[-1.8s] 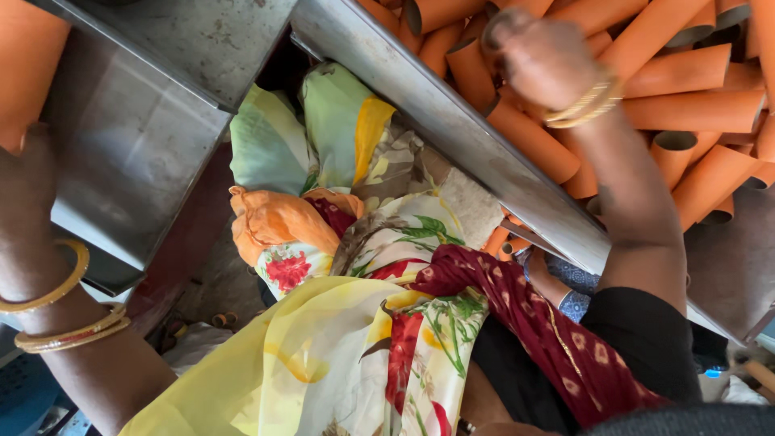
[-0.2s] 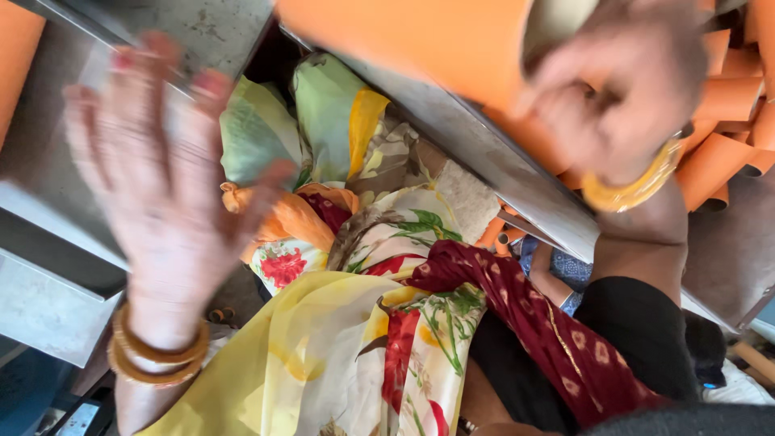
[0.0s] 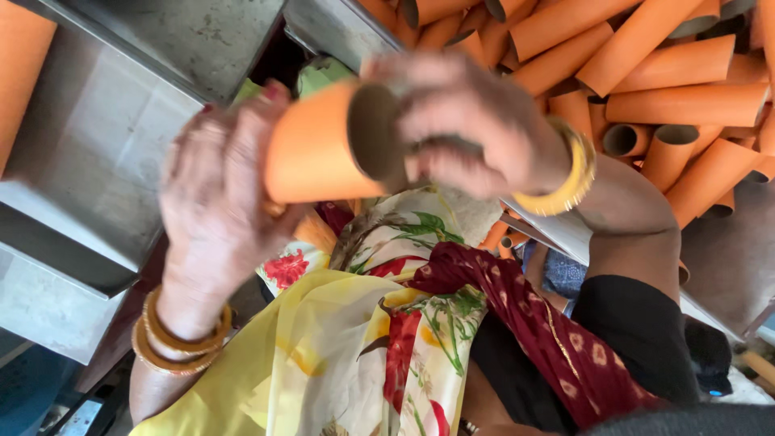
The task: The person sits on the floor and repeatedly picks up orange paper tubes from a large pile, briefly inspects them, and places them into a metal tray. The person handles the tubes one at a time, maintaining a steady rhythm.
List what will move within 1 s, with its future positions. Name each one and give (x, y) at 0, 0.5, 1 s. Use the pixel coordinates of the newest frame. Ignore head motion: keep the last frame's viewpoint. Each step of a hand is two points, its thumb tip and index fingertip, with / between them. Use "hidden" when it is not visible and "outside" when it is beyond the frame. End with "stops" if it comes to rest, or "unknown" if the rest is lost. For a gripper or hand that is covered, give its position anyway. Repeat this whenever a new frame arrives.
orange paper tube: (19, 79) outside outside
orange paper tube: (333, 143) (46, 91) (31, 82)
left hand: (305, 181)/(259, 88) (87, 151)/outside (100, 135)/outside
right hand: (431, 131)/(428, 104) (455, 72)/(448, 53) (503, 95)/(492, 51)

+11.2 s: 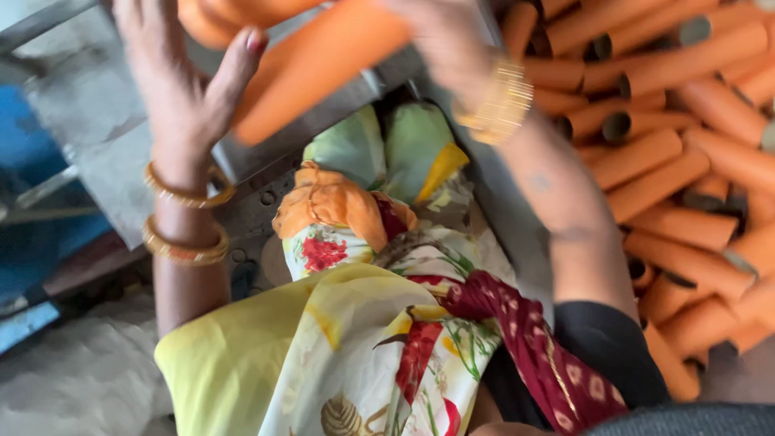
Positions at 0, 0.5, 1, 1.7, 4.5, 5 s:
orange paper tube: hidden (262, 23) (255, 29) (298, 11) hidden hidden
orange paper tube: hidden hidden hidden hidden (590, 153) (379, 56)
left hand: (260, 47)/outside (244, 78)/outside (245, 86)/outside (321, 86)/outside (438, 169)/(474, 101) unknown

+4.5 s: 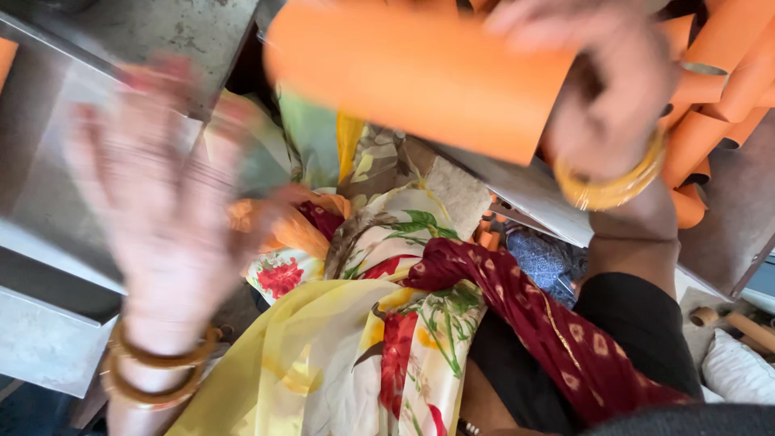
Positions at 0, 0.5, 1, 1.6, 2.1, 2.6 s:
orange paper tube: (418, 79) (160, 81) (6, 82) outside outside hidden
orange paper tube: hidden hidden hidden outside outside (7, 130)
right hand: (552, 56)/(544, 58) (500, 74)/(481, 51) (518, 41)/(527, 34) outside unknown

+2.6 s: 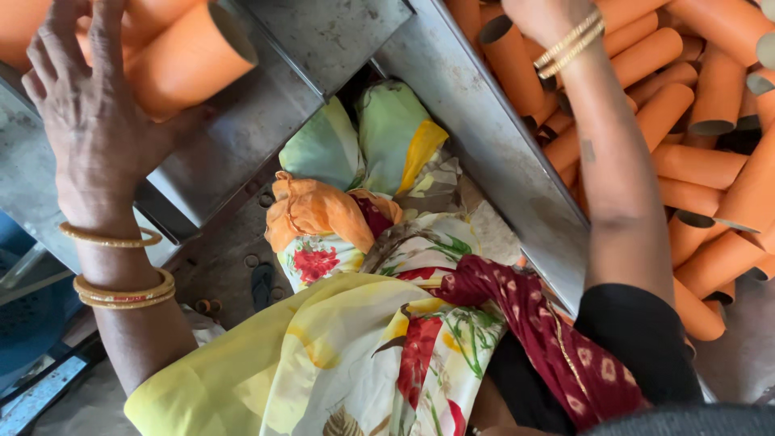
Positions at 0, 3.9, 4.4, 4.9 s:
orange paper tube: hidden (160, 29) (110, 36) (110, 36)
left hand: (195, 119)/(105, 8) (160, 95)/(100, 18) (284, 100)/outside (211, 108)/(161, 4)
right hand: (498, 37)/(493, 19) (460, 24)/(471, 4) unknown

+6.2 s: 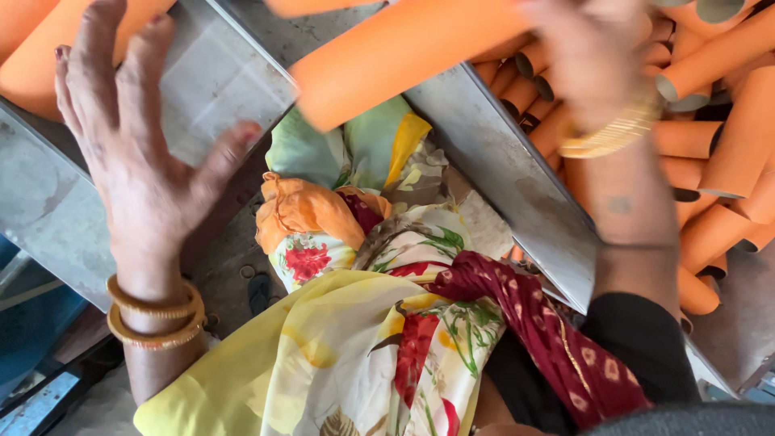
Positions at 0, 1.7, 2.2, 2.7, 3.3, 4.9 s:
orange paper tube: (412, 55) (135, 56) (129, 15) (129, 15) hidden hidden
orange paper tube: (317, 5) (76, 20) outside hidden hidden hidden
orange paper tube: hidden hidden (225, 103) (145, 60) (135, 64) outside
orange paper tube: hidden hidden hidden hidden (564, 14) (168, 98)
left hand: (244, 140)/(158, 49) (139, 124)/(48, 46) (257, 150)/(167, 48) (142, 129)/(85, 56) (140, 128)/(84, 63) (180, 155)/(117, 94)

